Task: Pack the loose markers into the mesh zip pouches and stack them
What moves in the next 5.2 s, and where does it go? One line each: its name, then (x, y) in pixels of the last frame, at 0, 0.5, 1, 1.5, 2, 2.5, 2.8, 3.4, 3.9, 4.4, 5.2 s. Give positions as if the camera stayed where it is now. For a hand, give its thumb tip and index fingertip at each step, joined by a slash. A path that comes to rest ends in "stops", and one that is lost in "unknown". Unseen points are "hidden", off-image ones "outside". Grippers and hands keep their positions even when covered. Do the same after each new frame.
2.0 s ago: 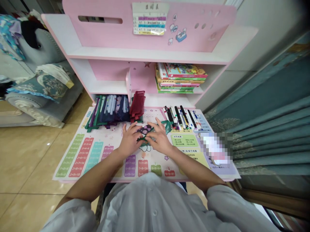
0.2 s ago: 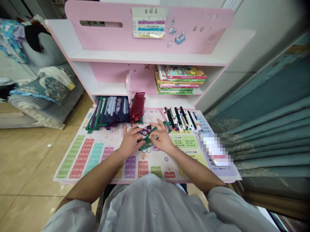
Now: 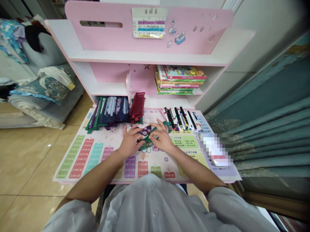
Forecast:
pink marker: (162, 115) (162, 115) (162, 115) (162, 115) (162, 115) (158, 117) stops
right hand: (151, 137)/(151, 140) (153, 135)/(153, 139) (155, 133)/(155, 136) (157, 132)/(157, 135) (158, 130)/(159, 133) (159, 129)/(160, 133) (160, 129)/(160, 132) (162, 127)/(162, 130) (165, 124)/(165, 128) (169, 122)/(169, 125) (173, 120)/(172, 123)

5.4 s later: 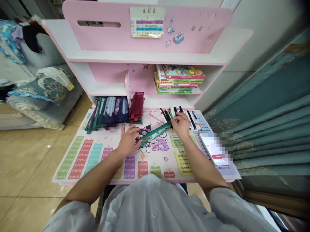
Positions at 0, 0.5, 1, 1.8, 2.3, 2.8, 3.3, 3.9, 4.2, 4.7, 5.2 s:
green mesh zip pouch with markers: (155, 133) (154, 134) (149, 136) (163, 138) (144, 117) (116, 112) (119, 110) (124, 108) (124, 108) (124, 108) (127, 113)
red mesh zip pouch: (137, 106) (137, 106) (137, 106) (137, 106) (137, 106) (137, 106) (137, 106) (137, 106) (137, 106) (140, 102) (157, 113)
left hand: (140, 140)/(138, 142) (140, 139)/(139, 140) (140, 139)/(139, 139) (146, 144)/(147, 146) (120, 124)/(121, 128) (101, 117)/(103, 117) unknown
right hand: (173, 119)/(172, 122) (163, 123)/(163, 121) (150, 135)/(150, 136) (151, 141)/(149, 142) (156, 131)/(155, 129) (154, 131)/(153, 130) (155, 131)/(153, 131) (154, 131)/(153, 131) (153, 132)/(152, 131) (154, 130)/(152, 130) (157, 128)/(156, 122)

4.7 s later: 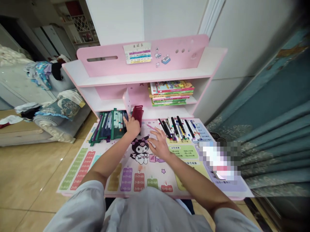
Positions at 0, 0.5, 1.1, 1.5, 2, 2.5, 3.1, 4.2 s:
green mesh zip pouch with markers: (118, 124) (120, 126) (145, 158) (147, 160) (148, 164) (121, 148) (117, 145) (102, 148)
red mesh zip pouch: (138, 115) (150, 125) (150, 132) (149, 133) (151, 133) (148, 134) (148, 135) (145, 142)
left hand: (136, 125)/(137, 123) (138, 127)/(140, 128) (139, 143)/(135, 142) (138, 149)/(146, 140) (138, 151)/(144, 147) (108, 151)/(111, 144) (106, 151)/(107, 143) (137, 140)/(136, 142)
right hand: (149, 141)/(148, 141) (152, 139)/(151, 133) (156, 136)/(155, 135) (156, 136)/(155, 135) (157, 136)/(156, 135) (156, 137)/(154, 136) (155, 138)/(153, 137) (150, 144)/(147, 143)

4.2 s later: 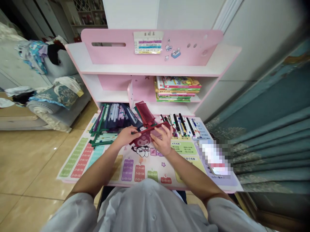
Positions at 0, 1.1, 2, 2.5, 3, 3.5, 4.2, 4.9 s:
left hand: (141, 134)/(139, 136) (135, 138)/(135, 135) (138, 140)/(137, 140) (138, 140)/(137, 140) (138, 141)/(137, 140) (138, 140)/(136, 140) (136, 139)/(135, 139) (135, 139)/(134, 139)
right hand: (153, 138)/(150, 137) (149, 137)/(149, 138) (136, 135)/(137, 137) (139, 135)/(140, 138) (140, 136)/(141, 138) (142, 135)/(142, 138) (145, 133)/(147, 136) (149, 132)/(149, 134)

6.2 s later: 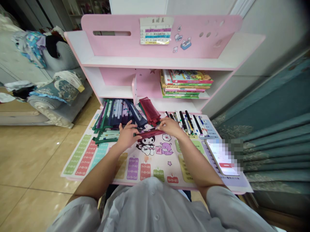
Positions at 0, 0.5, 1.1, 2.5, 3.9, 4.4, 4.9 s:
red mesh zip pouch: (155, 132) (155, 131) (155, 131) (155, 130) (155, 129) (155, 129) (152, 124)
left hand: (140, 137)/(139, 137) (140, 137)/(138, 136) (139, 137)/(138, 136) (139, 137)/(138, 136) (140, 137)/(138, 137) (141, 137)/(138, 137) (142, 131)/(138, 136)
right hand: (159, 128)/(158, 129) (161, 127)/(161, 129) (164, 125)/(164, 127) (169, 122)/(170, 125) (174, 121)/(174, 123) (170, 118)/(171, 121) (162, 121)/(163, 126)

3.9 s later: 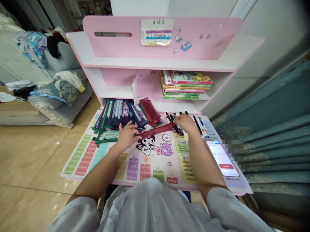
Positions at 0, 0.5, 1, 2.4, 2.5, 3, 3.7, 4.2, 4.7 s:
red mesh zip pouch: (155, 130) (155, 130) (152, 124) (151, 145) (151, 146) (151, 146) (151, 145) (151, 141) (152, 144)
pink marker: hidden hidden hidden (165, 124) (165, 124) (165, 124) (166, 127) (154, 143) (152, 142)
left hand: (140, 137)/(138, 137) (141, 137)/(138, 137) (142, 131)/(138, 136) (144, 137)/(143, 141) stops
right hand: (174, 121)/(175, 123) (170, 119)/(171, 122) (162, 122)/(164, 127) (155, 138)/(156, 142) (155, 138)/(156, 141) (167, 126)/(169, 125) (164, 133)/(164, 135) (152, 154)/(152, 152) (149, 146)/(150, 144)

